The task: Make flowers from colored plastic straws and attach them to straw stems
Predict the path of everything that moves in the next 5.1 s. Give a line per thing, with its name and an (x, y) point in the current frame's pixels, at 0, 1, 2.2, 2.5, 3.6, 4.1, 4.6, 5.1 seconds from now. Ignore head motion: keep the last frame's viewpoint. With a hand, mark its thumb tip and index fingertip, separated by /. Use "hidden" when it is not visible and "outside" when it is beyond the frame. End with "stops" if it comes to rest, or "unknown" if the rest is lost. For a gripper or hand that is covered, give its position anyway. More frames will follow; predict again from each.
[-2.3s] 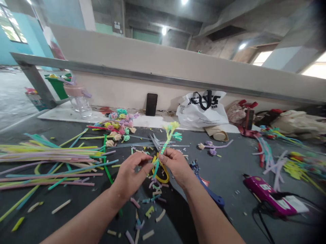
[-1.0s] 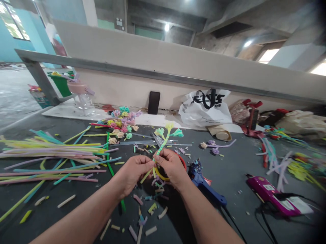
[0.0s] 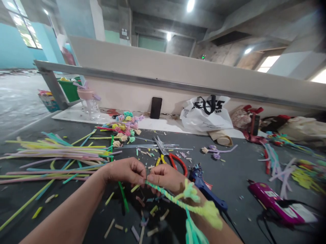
green and yellow flower sprig with twisted stem: (176, 201) (166, 195) (168, 192) (167, 192) (165, 194) (165, 195) (168, 192) (162, 203)
left hand: (146, 184)/(144, 186) (150, 156)/(148, 151) (151, 160)/(152, 164) (150, 163)/(154, 166) (151, 164)/(147, 170) (155, 163)/(152, 169) (148, 162)/(155, 161) (143, 165)/(143, 171)
right hand: (148, 177)/(152, 185) (151, 165)/(150, 169) (158, 157)/(159, 162) (155, 163)/(156, 165) (153, 162)/(156, 168) (155, 160)/(156, 165) (156, 161)/(157, 166) (145, 170)/(149, 177)

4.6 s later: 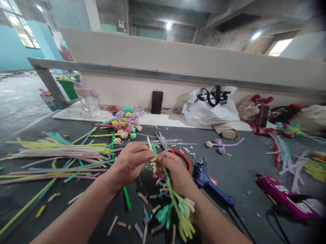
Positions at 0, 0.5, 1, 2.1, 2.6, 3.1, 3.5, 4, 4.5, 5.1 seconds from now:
green and yellow flower sprig with twisted stem: (171, 190) (165, 201) (168, 191) (163, 192) (161, 194) (169, 197) (169, 196) (159, 194) (156, 187) (142, 177)
left hand: (149, 159)/(156, 158) (144, 162)/(144, 168) (139, 141)/(139, 138) (155, 158)/(155, 164) (154, 156)/(151, 164) (157, 157)/(156, 160) (154, 160)/(153, 162) (156, 155)/(153, 164) (157, 155)/(157, 158) (151, 146)/(150, 150)
right hand: (157, 157)/(159, 163) (146, 167)/(151, 174) (155, 158)/(157, 162) (156, 157)/(157, 163) (154, 161)/(154, 166) (160, 157)/(160, 160) (157, 161)/(157, 165) (152, 161)/(155, 170) (157, 155)/(158, 162) (158, 153)/(158, 157)

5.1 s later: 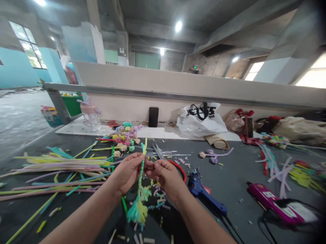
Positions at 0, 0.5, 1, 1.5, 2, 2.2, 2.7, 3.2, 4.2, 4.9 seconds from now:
green and yellow flower sprig with twisted stem: (140, 184) (125, 188) (114, 182) (112, 180) (114, 183) (112, 186) (113, 183) (112, 189) (107, 185) (142, 160)
scissors with red and yellow handles: (161, 159) (163, 162) (166, 157) (155, 158) (149, 166) (148, 166) (150, 163) (148, 166) (148, 171) (150, 180)
left hand: (148, 156)/(147, 160) (136, 157)/(138, 158) (128, 152)/(127, 155) (124, 148)/(123, 152) (128, 152)/(126, 156) (131, 157)/(129, 157) (127, 151)/(125, 156) (132, 161)/(130, 162) (129, 154)/(126, 160) (156, 164)/(159, 168)
right hand: (154, 163)/(154, 167) (171, 170)/(171, 163) (178, 165)/(174, 152) (153, 172)/(153, 154) (151, 175)/(149, 160) (149, 178)/(148, 162) (150, 174)/(151, 157) (148, 180)/(148, 161) (148, 181)/(147, 166) (157, 170)/(154, 172)

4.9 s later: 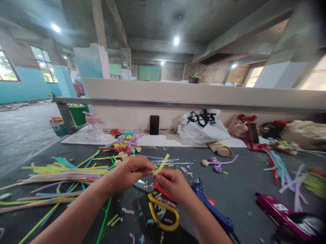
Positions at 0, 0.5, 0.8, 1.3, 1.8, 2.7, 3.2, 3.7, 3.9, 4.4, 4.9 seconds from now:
green and yellow flower sprig with twisted stem: (140, 169) (143, 177) (147, 172) (165, 164) (167, 165) (161, 163) (160, 165) (158, 166) (160, 164) (158, 164) (157, 160)
left hand: (153, 173)/(156, 177) (150, 191)/(161, 181) (151, 185)/(160, 173) (154, 178)/(154, 180) (153, 187)/(154, 188) (151, 182)/(153, 187) (148, 183)/(155, 177) (148, 182)/(151, 185) (152, 184)/(147, 186) (152, 181)/(150, 186) (153, 179)/(151, 186)
right hand: (155, 180)/(153, 181) (154, 187)/(155, 190) (154, 193)/(156, 192) (157, 177)/(157, 175) (154, 182)/(155, 181) (155, 175)/(157, 178) (156, 175)/(156, 178) (152, 177)/(154, 181) (149, 180)/(154, 184) (153, 178)/(156, 183) (154, 174)/(158, 180)

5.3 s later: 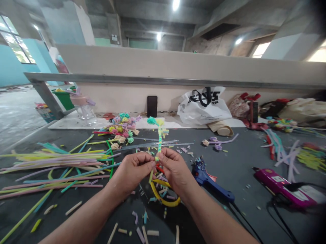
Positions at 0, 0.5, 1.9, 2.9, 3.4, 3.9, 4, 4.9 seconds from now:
green and yellow flower sprig with twisted stem: (160, 140) (163, 136) (165, 145) (159, 146) (166, 147) (175, 141) (174, 140) (165, 148)
left hand: (158, 162)/(157, 170) (156, 161)/(156, 170) (154, 160)/(151, 161) (143, 158)/(151, 157) (154, 162)/(154, 171) (160, 166)/(158, 180) (158, 162)/(158, 175) (150, 166)/(156, 161)
right hand: (158, 154)/(161, 160) (158, 154)/(163, 161) (155, 159)/(158, 163) (151, 161)/(157, 166) (156, 157)/(157, 158) (158, 156)/(159, 160) (157, 155)/(159, 159) (154, 156)/(159, 161)

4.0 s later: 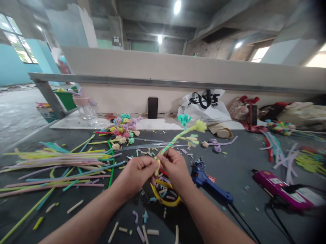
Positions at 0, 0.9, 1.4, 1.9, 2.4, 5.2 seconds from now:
green and yellow flower sprig with twisted stem: (175, 140) (166, 148) (172, 146) (174, 147) (177, 149) (175, 150)
left hand: (158, 162)/(159, 174) (151, 165)/(156, 161) (155, 158)/(156, 162) (156, 158)/(155, 163) (151, 162)/(152, 165) (154, 162)/(155, 165)
right hand: (158, 155)/(160, 159) (155, 156)/(159, 161) (156, 156)/(158, 161) (155, 158)/(157, 163) (154, 161)/(154, 167) unknown

